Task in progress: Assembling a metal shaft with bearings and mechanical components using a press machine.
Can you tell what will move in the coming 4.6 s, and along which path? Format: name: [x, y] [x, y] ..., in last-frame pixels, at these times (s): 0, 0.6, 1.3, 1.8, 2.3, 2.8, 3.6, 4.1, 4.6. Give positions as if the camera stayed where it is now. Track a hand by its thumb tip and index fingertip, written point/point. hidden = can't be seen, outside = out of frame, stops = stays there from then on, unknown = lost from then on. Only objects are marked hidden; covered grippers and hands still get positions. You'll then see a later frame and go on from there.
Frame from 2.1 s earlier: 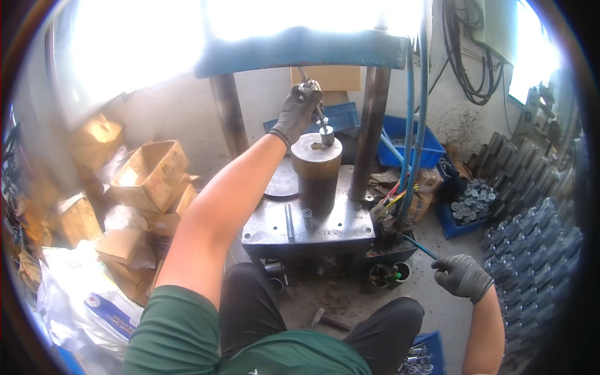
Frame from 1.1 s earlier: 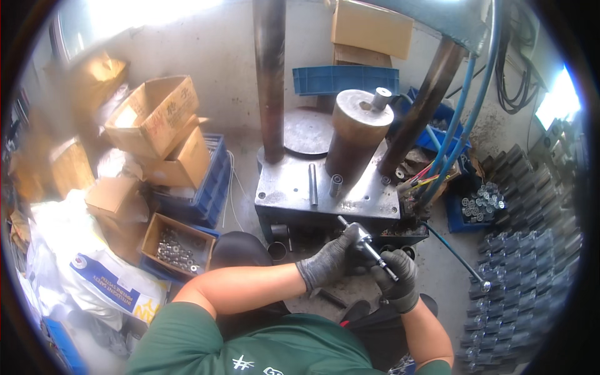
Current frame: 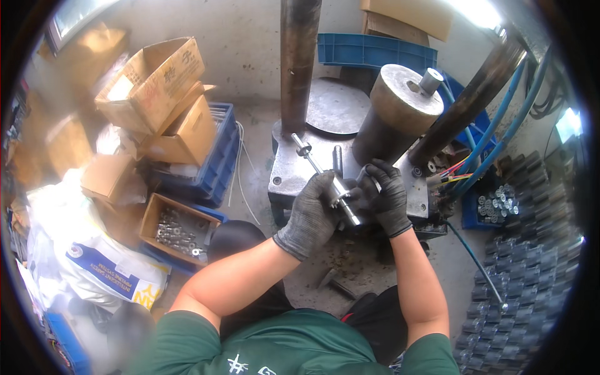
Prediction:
steel rotor shaft assembly: [333, 187] [330, 166] [348, 178] [349, 186] [338, 244] [340, 245] [336, 211] [331, 165] [383, 40]
small ball bearing: [368, 181] [369, 201] [372, 209] [377, 210] [346, 274] [342, 275] hidden hidden [407, 74]
long steel tube sleeve: [337, 162] [337, 162] [337, 162] [337, 162] [337, 162] [337, 162] [337, 139] [336, 99] outside
blue press control lever: [478, 262] [478, 262] [478, 262] [478, 262] [478, 262] [478, 262] [472, 258] [489, 246] [488, 218]
left hand: [327, 172]/[339, 173] [324, 159]/[332, 152] [364, 193]/[350, 158] [349, 183]/[355, 176] [349, 238]/[347, 234] [352, 240]/[348, 239] [346, 220]/[342, 207] [344, 182]/[338, 158] [401, 48]/[384, 30]
right hand: [366, 180]/[369, 167] [369, 208]/[374, 189] [371, 218]/[376, 206] [373, 221]/[381, 207] [365, 245]/[366, 234] [380, 219]/[378, 209] [492, 293]/[494, 289] [524, 238]/[525, 234] [525, 189]/[526, 187]

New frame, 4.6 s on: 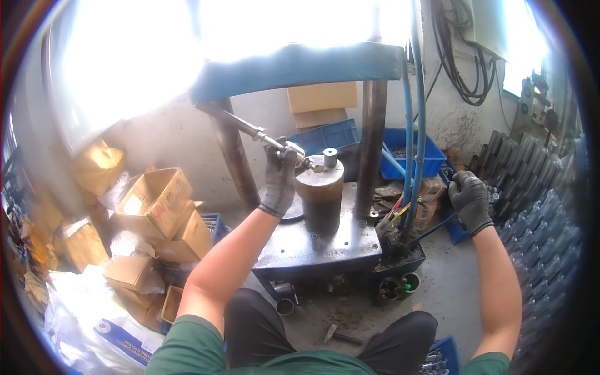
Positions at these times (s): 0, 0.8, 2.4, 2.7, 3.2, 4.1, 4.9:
steel rotor shaft assembly: [283, 148] [310, 134] [326, 127] stops
small ball bearing: [306, 163] [329, 151] stops
long steel tube sleeve: [230, 119] [260, 95] [320, 76] stops
blue press control lever: [438, 225] [437, 226] [438, 237] [439, 254] [434, 262] [433, 274] [434, 271]
left hand: [292, 150]/[284, 139] [315, 124]/[309, 122] [335, 130]/[328, 122] stops
right hand: [455, 181]/[456, 179] [452, 184]/[453, 184] [456, 202]/[457, 198] [460, 252]/[463, 243] [447, 283]/[446, 275] [442, 309]/[438, 303] [446, 306]/[441, 301]

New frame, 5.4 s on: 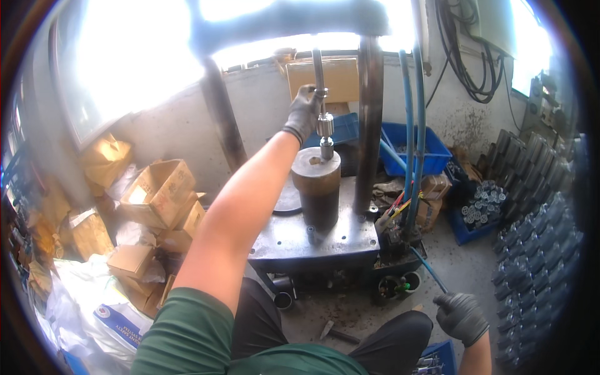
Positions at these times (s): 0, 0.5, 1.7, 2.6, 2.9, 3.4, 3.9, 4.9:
blue press control lever: [432, 272] [437, 232] [434, 271] stops
left hand: [323, 87]/[314, 92] [329, 83]/[330, 86] [329, 85]/[331, 88] stops
right hand: [441, 310]/[437, 304] [461, 185]/[461, 173] [443, 313]/[440, 306] [447, 308]/[441, 301] [445, 317]/[438, 313] stops

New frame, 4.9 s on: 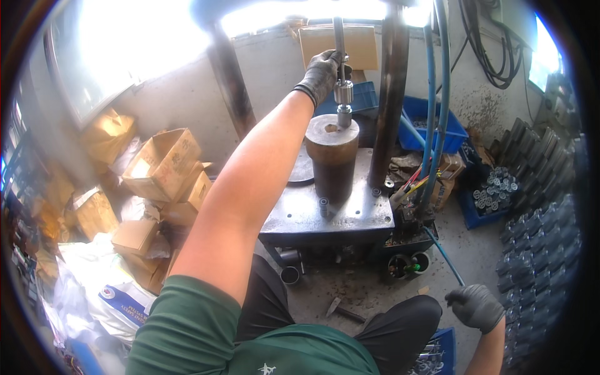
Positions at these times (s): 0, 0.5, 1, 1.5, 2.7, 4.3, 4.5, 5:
blue press control lever: [446, 258] [446, 259] [445, 258] [446, 255] [446, 255] [450, 250] [450, 243] [467, 231]
left hand: [343, 48]/[348, 56] [342, 49]/[348, 55] [342, 51]/[348, 57] [341, 49]/[347, 56] [342, 51]/[348, 58] [344, 52]/[349, 56] [328, 44]/[340, 49] [332, 44]/[346, 51]
right hand: [456, 304]/[449, 301] [455, 307]/[448, 304] [453, 305]/[448, 299] [459, 297]/[453, 291] [461, 297]/[453, 291] [478, 287]/[470, 276] [478, 277]/[470, 270] [501, 207]/[500, 196]

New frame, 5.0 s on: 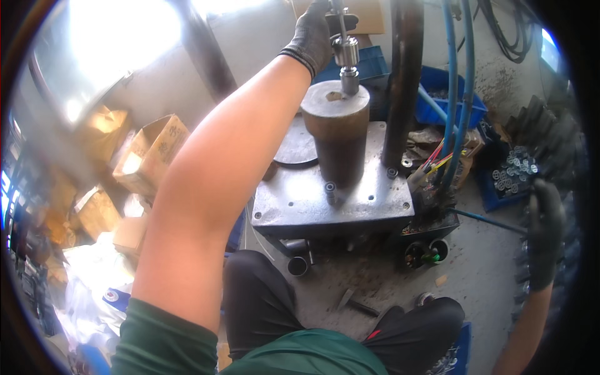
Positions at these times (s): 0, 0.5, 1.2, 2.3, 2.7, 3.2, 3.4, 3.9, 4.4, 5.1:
steel rotor shaft assembly: [346, 48] [350, 49] [326, 246] [361, 290] [362, 287] [372, 293] [378, 291] [368, 285] [357, 255] [392, 253]
small ball bearing: [349, 72] [351, 76] [328, 270] [358, 326] [355, 321] [368, 328] [380, 326] [367, 318] [386, 279] [403, 234]
long steel tube sleeve: [337, 5] outside [314, 189] [319, 185] stops
blue press control lever: [493, 222] [481, 190] [488, 245] stops
left hand: [331, 1]/[349, 10] [355, 6]/[355, 7] [315, 203]/[322, 212] [344, 239]/[371, 234] [348, 239]/[376, 233] [354, 241]/[376, 236] [354, 241]/[376, 237] [360, 241]/[377, 234] [358, 269]/[363, 234] [356, 301]/[375, 293]
right hand: [534, 199]/[533, 186] [514, 130]/[511, 120] [446, 304]/[449, 291] [390, 292]/[344, 303] [388, 307]/[347, 305] [408, 295]/[353, 302] [415, 289]/[358, 299] [398, 290]/[350, 295] [370, 296]/[366, 284] [397, 249]/[378, 254]

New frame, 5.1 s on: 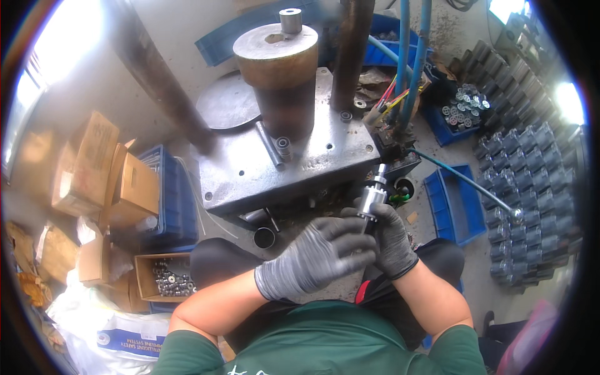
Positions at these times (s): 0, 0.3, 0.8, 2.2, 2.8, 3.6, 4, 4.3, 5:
steel rotor shaft assembly: [372, 202] [349, 226] [314, 209] [351, 241] [364, 246] [356, 242] [355, 240] [371, 230] [396, 206]
small ball bearing: [380, 180] [343, 206] hidden [347, 232] [359, 255] [354, 235] [352, 228] [378, 199] [411, 177]
left hand: [350, 265]/[370, 251] [343, 219]/[340, 187] [324, 213]/[319, 187] [345, 235]/[339, 200] [348, 259]/[348, 246] [347, 247]/[337, 209] [336, 234]/[335, 201] [342, 226]/[337, 197] [365, 260]/[377, 252]
right hand: [377, 197]/[355, 206] [350, 237]/[339, 222] [354, 255]/[353, 225] [340, 267]/[348, 235] [341, 253]/[369, 220] [338, 267]/[352, 229] [339, 264]/[341, 233] [377, 224]/[359, 221] [420, 184]/[391, 185]

